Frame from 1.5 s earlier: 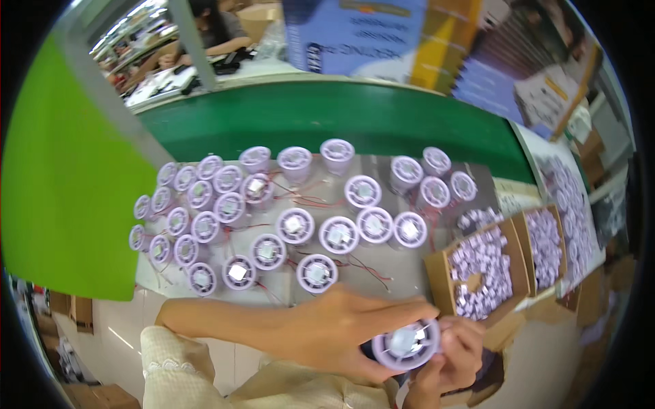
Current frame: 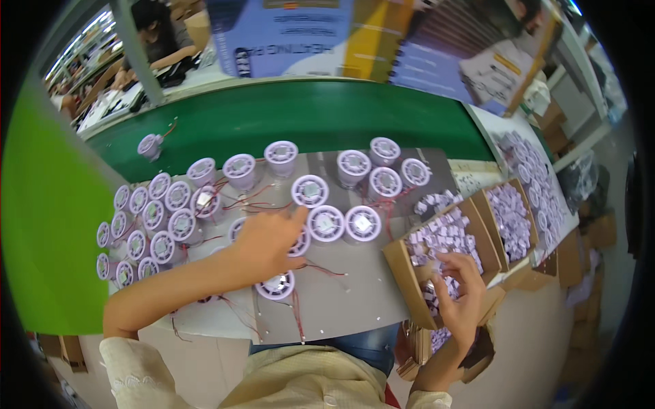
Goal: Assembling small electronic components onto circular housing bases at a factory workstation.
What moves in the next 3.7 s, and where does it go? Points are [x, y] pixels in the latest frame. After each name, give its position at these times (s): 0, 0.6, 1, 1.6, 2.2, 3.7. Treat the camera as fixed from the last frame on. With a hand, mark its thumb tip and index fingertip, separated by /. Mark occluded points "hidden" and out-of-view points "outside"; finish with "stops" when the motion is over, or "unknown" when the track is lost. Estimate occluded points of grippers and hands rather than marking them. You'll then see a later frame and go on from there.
round lavender housing with wires: [295, 240] [337, 301] [334, 277] stops
small lavender cube component: [437, 267] [430, 292] [423, 322] [431, 320] [403, 316] [406, 301]
left hand: [303, 264]/[297, 221] [350, 317]/[337, 277] [343, 298]/[360, 285] [386, 321]/[388, 320] [390, 313]/[383, 316] [400, 311]/[396, 292]
right hand: [436, 278]/[442, 256] [423, 305]/[430, 283] [417, 330]/[427, 313] [426, 328]/[437, 309] [399, 323]/[408, 307] [405, 307]/[408, 290]

